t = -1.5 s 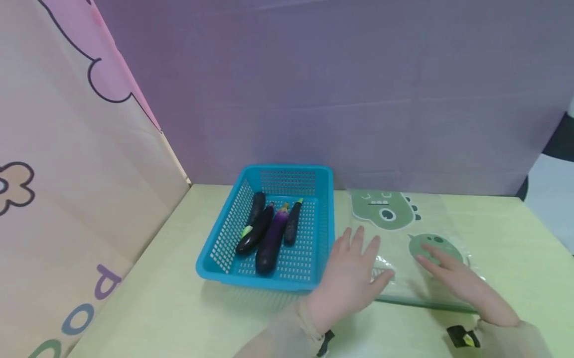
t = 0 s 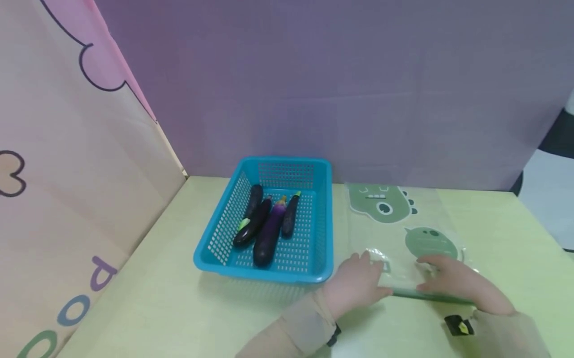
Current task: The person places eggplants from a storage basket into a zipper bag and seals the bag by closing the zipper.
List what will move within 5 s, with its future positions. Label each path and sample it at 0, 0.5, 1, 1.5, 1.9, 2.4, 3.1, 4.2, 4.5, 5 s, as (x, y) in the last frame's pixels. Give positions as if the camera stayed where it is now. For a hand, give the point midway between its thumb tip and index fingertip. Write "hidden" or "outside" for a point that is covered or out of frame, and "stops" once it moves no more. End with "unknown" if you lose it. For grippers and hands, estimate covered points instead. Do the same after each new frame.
left hand: (390, 278) (384, 286) (372, 285) (367, 281) (365, 283) (365, 284) (367, 279) (371, 261) stops
right hand: (418, 273) (420, 285) (422, 286) (428, 284) (431, 282) (434, 278) (435, 272) (453, 259) (452, 255) (452, 255)

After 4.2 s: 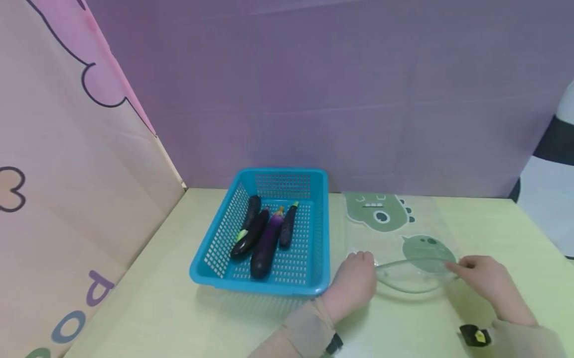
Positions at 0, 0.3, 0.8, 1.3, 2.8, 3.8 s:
left hand: (369, 270) (369, 268) (369, 267) (378, 259) (379, 262) (384, 256)

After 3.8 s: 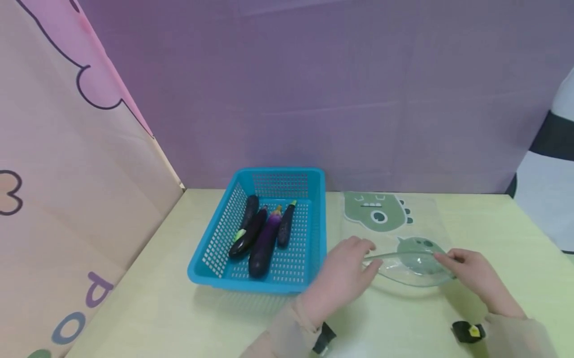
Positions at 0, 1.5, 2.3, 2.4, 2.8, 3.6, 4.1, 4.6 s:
left hand: (379, 254) (332, 227) (325, 209) (324, 205) (316, 197) (301, 202) (295, 208) (290, 210)

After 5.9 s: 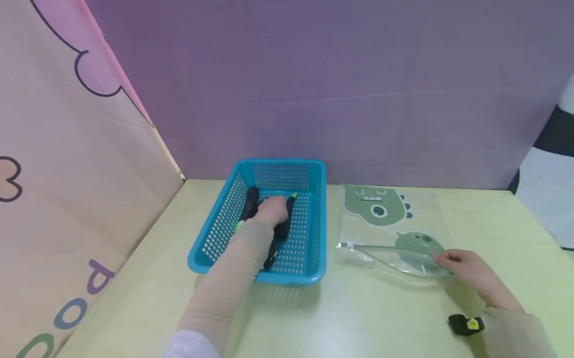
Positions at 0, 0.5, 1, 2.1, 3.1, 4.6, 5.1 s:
slim dark eggplant with green stem: (287, 218) (290, 218) (294, 217) (297, 217) (300, 214) (300, 204) (302, 199)
left hand: (286, 211) (289, 212) (295, 217) (299, 216) (301, 217) (301, 210) (302, 205)

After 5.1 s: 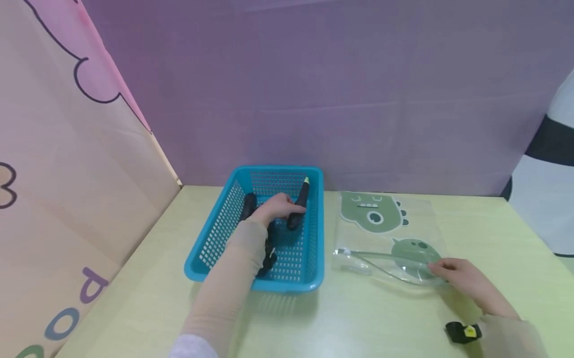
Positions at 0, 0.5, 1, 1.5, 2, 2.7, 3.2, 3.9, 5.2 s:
slim dark eggplant with green stem: (300, 205) (301, 199) (303, 198) (304, 197) (307, 196) (320, 194) (328, 198) (335, 204) (355, 194)
left hand: (299, 210) (301, 205) (305, 199) (307, 199) (310, 199) (321, 196) (330, 201) (337, 206) (357, 198)

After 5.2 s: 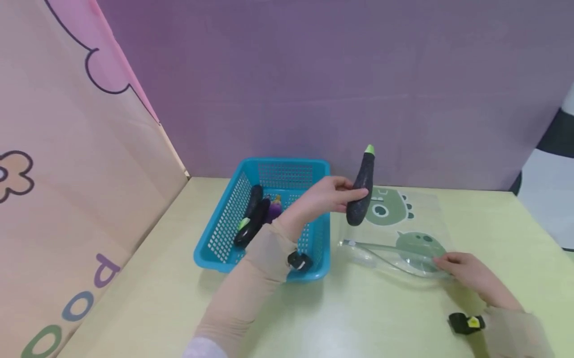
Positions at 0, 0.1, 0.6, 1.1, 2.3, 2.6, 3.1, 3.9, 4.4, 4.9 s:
slim dark eggplant with green stem: (361, 188) (366, 191) (382, 197) (408, 217) (422, 242) (417, 248) (416, 259) (417, 275) (417, 267) (417, 258)
left hand: (364, 191) (368, 195) (383, 204) (410, 225) (425, 247) (420, 251) (419, 262) (418, 277) (421, 264) (421, 251)
right hand: (436, 262) (436, 261) (436, 261) (436, 262) (437, 260) (435, 260) (437, 254) (443, 246) stops

